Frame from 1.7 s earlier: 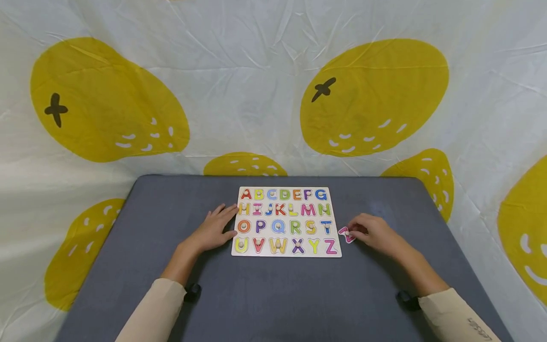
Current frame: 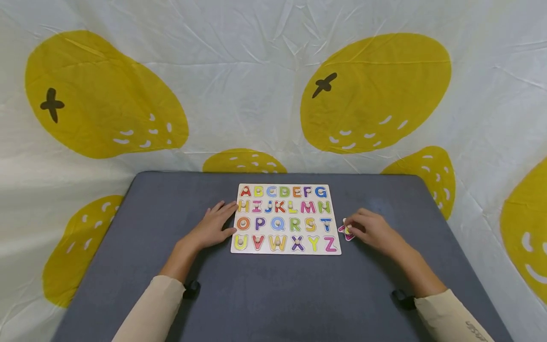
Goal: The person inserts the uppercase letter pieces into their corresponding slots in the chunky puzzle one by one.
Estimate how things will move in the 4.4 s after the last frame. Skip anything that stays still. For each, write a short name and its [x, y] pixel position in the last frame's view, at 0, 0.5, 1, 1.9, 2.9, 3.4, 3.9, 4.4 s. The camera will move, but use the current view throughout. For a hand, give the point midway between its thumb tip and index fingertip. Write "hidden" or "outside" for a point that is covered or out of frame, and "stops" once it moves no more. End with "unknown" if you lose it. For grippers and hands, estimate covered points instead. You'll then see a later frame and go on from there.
yellow letter Y puzzle piece: [347, 228] [321, 237] [314, 242] stops
pink letter Z puzzle piece: [346, 233] [346, 233] [346, 233] [346, 231] [341, 233] [331, 241] [330, 245] [330, 246]
right hand: [353, 229] [328, 239] [319, 246] [347, 235] [346, 234] [338, 244] [336, 248] [333, 247]

